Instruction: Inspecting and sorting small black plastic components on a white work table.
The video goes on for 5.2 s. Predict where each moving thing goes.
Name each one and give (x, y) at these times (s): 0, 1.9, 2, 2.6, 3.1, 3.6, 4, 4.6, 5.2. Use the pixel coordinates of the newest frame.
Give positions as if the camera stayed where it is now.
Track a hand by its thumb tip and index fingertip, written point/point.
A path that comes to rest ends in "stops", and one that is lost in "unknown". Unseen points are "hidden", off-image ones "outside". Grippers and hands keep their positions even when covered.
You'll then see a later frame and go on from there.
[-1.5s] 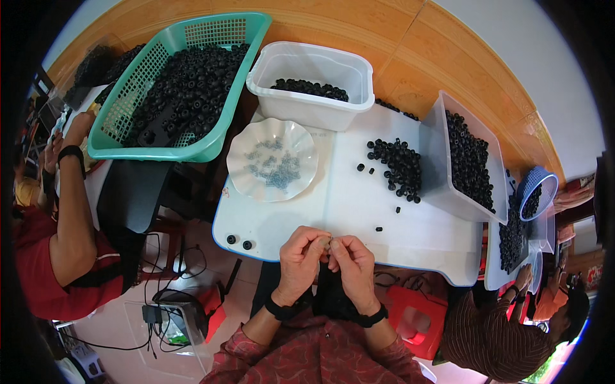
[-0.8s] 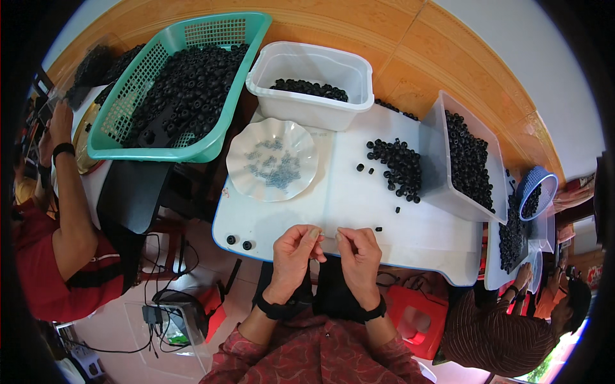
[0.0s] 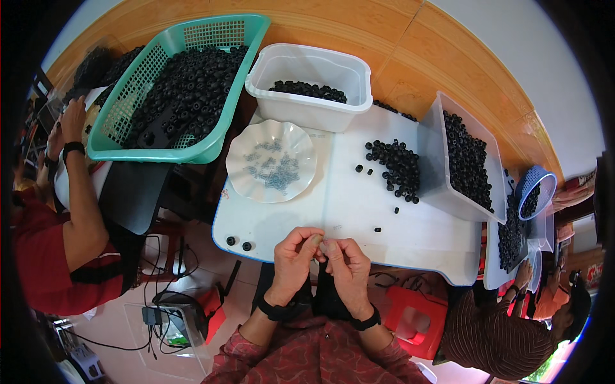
round black plastic cap: (358, 168) (358, 168) (358, 168) hidden hidden (331, 247) (334, 257) (336, 259) (334, 262)
tiny metal spring: (322, 241) hidden hidden hidden (363, 244) (355, 245) (343, 261) hidden hidden
left hand: (317, 237)/(322, 234) (335, 192)/(336, 188) (339, 187)/(341, 183) (353, 175)/(354, 170) (354, 216)/(360, 206) (324, 247)/(330, 235) (325, 257)/(332, 242) (328, 259)/(336, 248) (330, 261)/(337, 252)
right hand: (330, 246)/(327, 247) (362, 243)/(364, 241) (362, 243)/(365, 241) (360, 248)/(364, 245) (368, 249)/(371, 247) (362, 250)/(363, 248) (352, 263)/(353, 258) (348, 264)/(350, 260) (345, 263)/(347, 260)

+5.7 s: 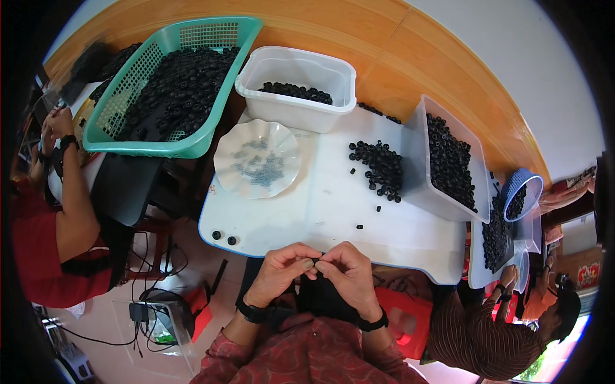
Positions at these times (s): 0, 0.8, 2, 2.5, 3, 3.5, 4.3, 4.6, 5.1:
small black plastic cylinder: (359, 227) (359, 227) (338, 246) (332, 249) (336, 250) (333, 255) hidden hidden (324, 263)
left hand: (310, 262)/(318, 255) (314, 259)/(321, 251) (316, 257)/(326, 244) (315, 257)/(325, 244) (314, 256)/(326, 248) (315, 255)/(327, 247) (313, 257)/(321, 248) stops
right hand: (321, 263)/(324, 260) (327, 259)/(329, 258) (341, 251)/(343, 244) (336, 255)/(334, 246) (338, 253)/(337, 247) (335, 258)/(335, 252) (323, 272)/(327, 265) (321, 273)/(322, 265) (328, 265)/(328, 259)

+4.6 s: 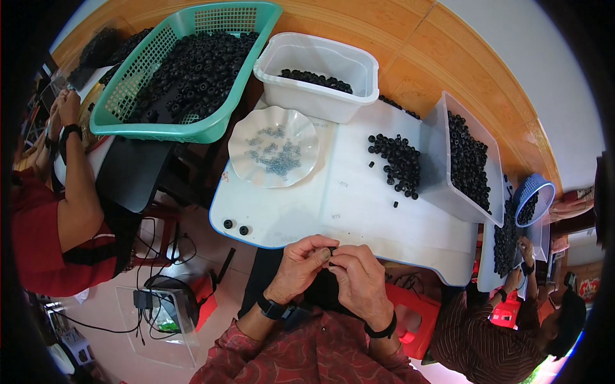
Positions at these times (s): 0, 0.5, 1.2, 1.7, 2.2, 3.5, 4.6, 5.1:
left hand: (326, 251)/(333, 242) (324, 249)/(334, 241) (328, 250)/(338, 242) (328, 252)/(339, 243) (330, 256)/(338, 242) (333, 262)/(338, 251) (334, 258)/(340, 252) (327, 253)/(335, 245)
right hand: (335, 268)/(338, 259) (343, 260)/(344, 253) (347, 255)/(347, 247) (347, 255)/(347, 247) (346, 254)/(348, 248) (346, 258)/(350, 253) (337, 265)/(342, 258) (342, 265)/(344, 250)

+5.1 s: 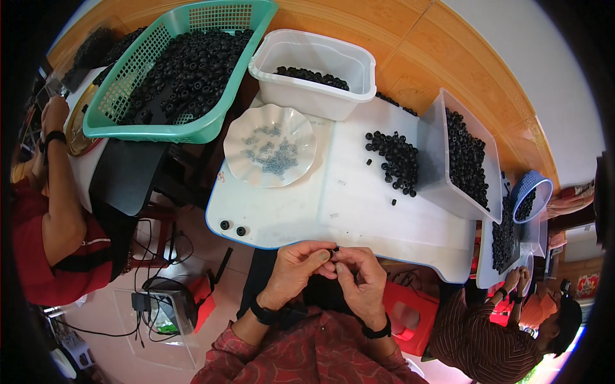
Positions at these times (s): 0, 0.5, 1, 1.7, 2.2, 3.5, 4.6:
left hand: (325, 253)/(333, 245) (311, 250)/(326, 239) (315, 253)/(326, 243) (315, 251)/(327, 242) (316, 254)/(325, 242) (312, 256)/(326, 243) (314, 247)/(324, 241)
right hand: (341, 265)/(343, 250) (332, 265)/(340, 247) (305, 267)/(326, 236) (308, 259)/(323, 231) (308, 258)/(321, 232) (310, 266)/(327, 235) (326, 258)/(325, 244)

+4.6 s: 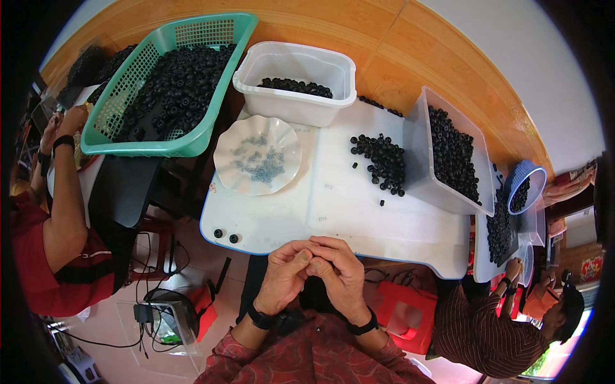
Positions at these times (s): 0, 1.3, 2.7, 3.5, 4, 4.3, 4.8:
small black plastic cylinder: hidden hidden hidden (383, 189) (381, 188) (386, 199) (380, 219)
right hand: (315, 260)/(313, 247) (352, 234)/(350, 231) (387, 193)/(389, 189) (385, 193)/(386, 188) (383, 194)/(385, 190) (387, 202)/(389, 199) (383, 223)/(383, 214)

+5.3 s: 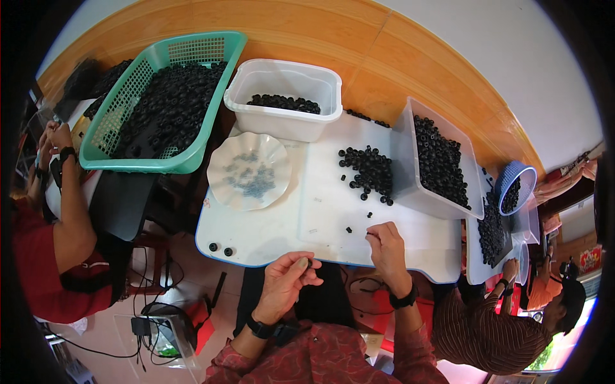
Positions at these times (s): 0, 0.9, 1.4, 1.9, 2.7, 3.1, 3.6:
round black plastic cap: (309, 263) (320, 265) stops
small black plastic cylinder: (360, 239) (334, 264) (330, 266) stops
left hand: (302, 260)/(312, 254) (310, 261)/(323, 252) (310, 267)/(323, 255) stops
right hand: (370, 236)/(370, 230) (334, 270)/(334, 259) (331, 271)/(330, 259) unknown

